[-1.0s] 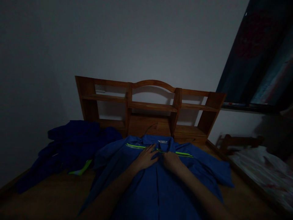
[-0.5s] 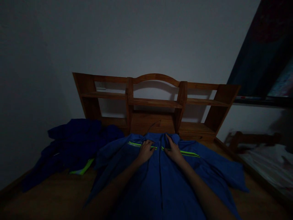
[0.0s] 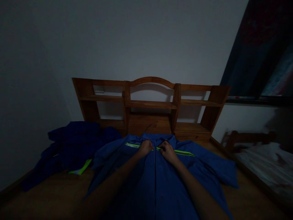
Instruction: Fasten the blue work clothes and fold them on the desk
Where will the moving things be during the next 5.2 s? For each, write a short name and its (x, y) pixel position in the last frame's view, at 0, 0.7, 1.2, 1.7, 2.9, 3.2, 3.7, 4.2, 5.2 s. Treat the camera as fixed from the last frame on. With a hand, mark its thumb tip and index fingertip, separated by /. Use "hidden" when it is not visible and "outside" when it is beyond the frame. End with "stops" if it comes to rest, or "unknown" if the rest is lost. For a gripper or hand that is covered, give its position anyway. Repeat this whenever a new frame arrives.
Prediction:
left hand: (153, 147)/(152, 146) (154, 147)/(155, 145) (154, 146)/(157, 145) (157, 144)/(157, 146) (156, 146)/(155, 145) (157, 147)/(155, 145) (159, 148)/(157, 144) (159, 149)/(158, 145) (138, 144)/(139, 135)
right hand: (162, 150)/(159, 148) (162, 144)/(160, 143) (160, 146)/(158, 146) (160, 147)/(159, 146) (161, 146)/(159, 146) (160, 145)/(159, 146) (161, 145)/(160, 146) (160, 145)/(160, 148) (174, 147)/(174, 145)

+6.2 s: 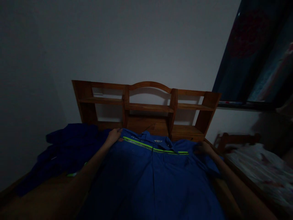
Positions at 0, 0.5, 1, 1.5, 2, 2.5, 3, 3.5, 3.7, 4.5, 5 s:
left hand: (122, 129)/(123, 132) (132, 140)/(130, 130) (151, 149)/(151, 148) (151, 148)/(150, 148) (154, 149)/(155, 148) (153, 152)/(153, 149) (155, 150)/(153, 150) (154, 151)/(152, 148) (154, 150)/(153, 148) (155, 151)/(153, 148) (157, 152)/(153, 148)
right hand: (195, 143)/(198, 143) (185, 142)/(185, 136) (161, 147)/(159, 147) (161, 154)/(156, 155) (159, 149)/(156, 147) (157, 151)/(156, 150) (157, 152)/(156, 151) (157, 149)/(156, 150) stops

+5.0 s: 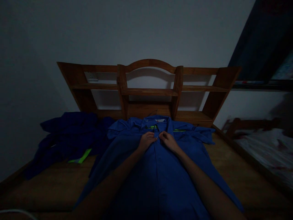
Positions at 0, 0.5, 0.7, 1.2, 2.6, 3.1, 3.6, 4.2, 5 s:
left hand: (158, 139)/(155, 135) (157, 138)/(155, 136) (157, 138)/(156, 139) (155, 147)/(156, 144) (156, 148)/(155, 148) (159, 147)/(158, 147) (158, 149)/(160, 146) (161, 148)/(156, 146) (157, 152)/(156, 146)
right hand: (160, 135)/(159, 137) (159, 139)/(159, 137) (160, 140)/(160, 138) (159, 135)/(158, 133) (163, 149)/(159, 148) (163, 145)/(160, 144) (161, 147)/(161, 147) (161, 152)/(160, 149) (161, 149)/(159, 149)

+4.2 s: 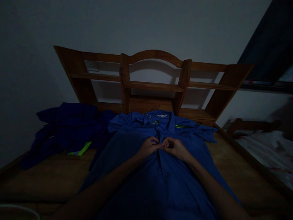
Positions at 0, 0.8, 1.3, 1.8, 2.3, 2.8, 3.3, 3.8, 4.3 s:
blue short-sleeved work shirt with neon stripes: (160, 161) (160, 162) (160, 162) (160, 162) (160, 162) (161, 161) (161, 164) (163, 162) (164, 154)
left hand: (164, 144)/(159, 142) (160, 148)/(159, 142) (161, 146)/(159, 142) (163, 147)/(160, 140) (162, 146)/(163, 143) (165, 146)/(163, 146) (121, 136)/(114, 137) (114, 118)/(114, 118) (150, 133)/(148, 134)
right hand: (164, 149)/(163, 146) (164, 146)/(162, 145) (164, 147)/(164, 144) (165, 144)/(164, 144) stops

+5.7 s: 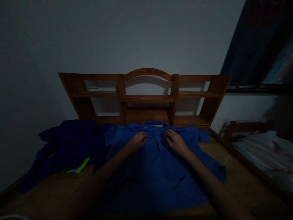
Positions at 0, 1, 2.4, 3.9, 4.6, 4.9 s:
left hand: (148, 140)/(149, 139) (159, 149)/(159, 148) (159, 146)/(159, 145) (160, 150)/(160, 148) (160, 150)/(159, 148) (160, 146)/(159, 147)
right hand: (167, 139)/(164, 137) (166, 150)/(160, 144) (162, 146)/(161, 145) (167, 152)/(161, 149) (163, 147)/(161, 147) (163, 149)/(162, 147)

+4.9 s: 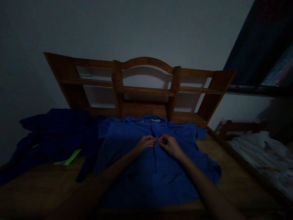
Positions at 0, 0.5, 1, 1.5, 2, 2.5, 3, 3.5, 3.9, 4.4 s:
left hand: (157, 140)/(156, 141) (157, 143)/(154, 140) (156, 142)/(154, 138) (156, 143)/(155, 141) (157, 145)/(155, 142) (157, 141)/(154, 141) (157, 143)/(157, 138) (157, 142)/(156, 139) (159, 155)/(160, 150) (164, 155)/(163, 151)
right hand: (160, 143)/(159, 141) (159, 144)/(159, 143) (159, 142)/(159, 142) (160, 142)/(159, 143) (159, 141)/(159, 143) (161, 138)/(162, 142) (160, 154)/(160, 154) (161, 158)/(158, 155) (169, 136)/(170, 134) (162, 144)/(162, 142)

